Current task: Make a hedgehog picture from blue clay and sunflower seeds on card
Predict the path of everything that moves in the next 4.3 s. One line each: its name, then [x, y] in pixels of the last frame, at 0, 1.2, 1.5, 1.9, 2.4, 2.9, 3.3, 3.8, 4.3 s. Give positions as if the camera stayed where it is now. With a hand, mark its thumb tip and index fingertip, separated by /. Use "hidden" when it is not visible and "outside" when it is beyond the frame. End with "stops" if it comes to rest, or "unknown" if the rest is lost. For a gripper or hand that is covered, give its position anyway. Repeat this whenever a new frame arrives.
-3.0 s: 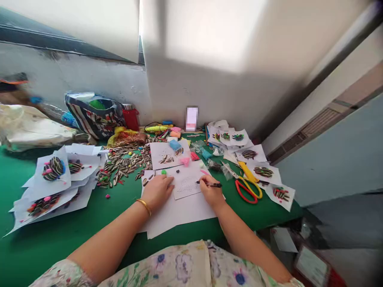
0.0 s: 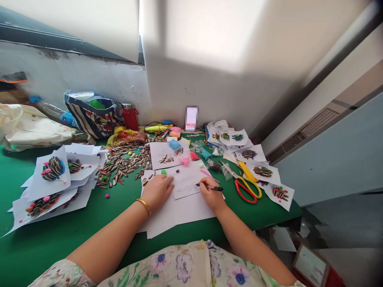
right hand: [201, 183]/[199, 186] [204, 182]/[201, 184] [204, 181]/[201, 184] [204, 181]/[201, 183] [203, 183]/[200, 186] [203, 182]/[201, 185] [206, 179]/[203, 179] [205, 183]/[202, 175] [221, 184]/[210, 178]

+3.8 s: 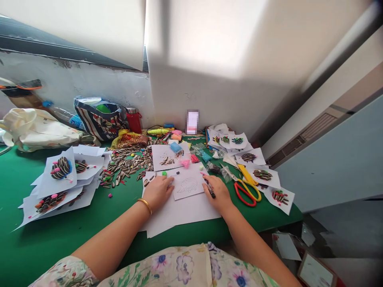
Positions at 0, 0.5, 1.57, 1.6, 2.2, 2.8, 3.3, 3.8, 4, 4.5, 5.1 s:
small plastic bag of white clay: [216, 155] [216, 155] [216, 155] [216, 155] [216, 155] [216, 153] [188, 173] [181, 181] stops
left hand: [172, 186]/[173, 181] [172, 185]/[174, 180] [172, 184]/[173, 184] [172, 184]/[173, 184] [172, 185]/[173, 183] [174, 183]/[172, 184] [177, 178]/[178, 175] [176, 177]/[177, 179] [175, 176]/[175, 177] [177, 181]/[179, 177] [176, 182]/[179, 178]
right hand: [205, 185]/[202, 177] [221, 187]/[211, 180] [221, 183]/[215, 182] [221, 183]/[215, 182] [220, 182]/[215, 180] [213, 153]/[219, 156] [189, 173]/[187, 169] [180, 185]/[179, 180] [181, 183]/[181, 178] [185, 181]/[183, 182] [184, 181]/[181, 179]

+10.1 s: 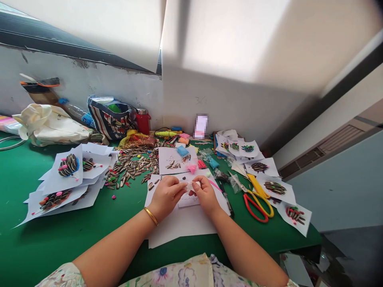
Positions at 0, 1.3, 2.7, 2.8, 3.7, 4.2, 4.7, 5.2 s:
small plastic bag of white clay: [191, 187] [192, 186] [203, 172] [208, 172] stops
small piece of white clay: hidden [181, 183] [179, 184] [181, 187] [185, 192] stops
left hand: [184, 189]/[187, 186] [182, 185]/[184, 181] [181, 180]/[180, 186] [185, 185]/[180, 194] [189, 191]/[187, 191] [188, 190]/[187, 190] [189, 191]/[188, 187] [190, 192]/[187, 197]
right hand: [193, 182]/[194, 182] [196, 184]/[193, 179] [198, 185]/[194, 175] [188, 194]/[186, 182] [186, 195]/[183, 187] [190, 194]/[185, 186] [191, 194]/[185, 185] [187, 195]/[184, 191]

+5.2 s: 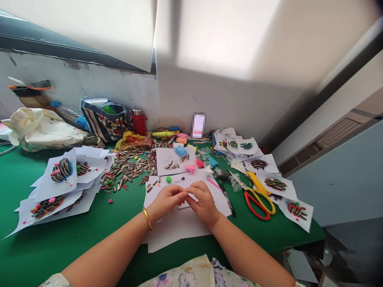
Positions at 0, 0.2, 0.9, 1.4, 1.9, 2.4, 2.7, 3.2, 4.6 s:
right hand: [186, 195]/[183, 192] [184, 197]/[182, 190] [189, 191]/[186, 190] [189, 191]/[186, 193] [188, 193]/[186, 193] [188, 192]/[186, 190] [189, 190]/[187, 192] [190, 189]/[189, 188] [189, 199]/[185, 189]

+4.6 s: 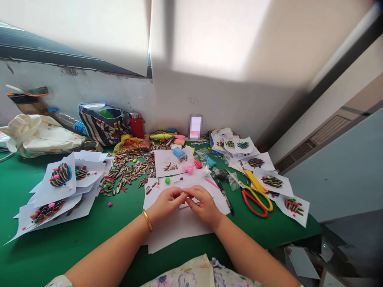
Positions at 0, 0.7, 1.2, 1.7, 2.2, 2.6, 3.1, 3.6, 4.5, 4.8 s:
left hand: [188, 194]/[185, 202] [189, 196]/[187, 200] [188, 194]/[187, 200] [187, 194]/[185, 196] [184, 192]/[184, 192] [185, 194]/[185, 193] [187, 193]/[187, 193] [187, 195]/[188, 195] [188, 192]/[186, 197] [188, 194]/[188, 195]
right hand: [188, 199]/[183, 190] [187, 198]/[184, 193] [187, 199]/[184, 193] [189, 194]/[186, 194] [192, 191]/[190, 190] [188, 192]/[187, 194] [186, 195]/[185, 196] [189, 196]/[189, 200] [189, 195]/[187, 195] [190, 193]/[190, 196]

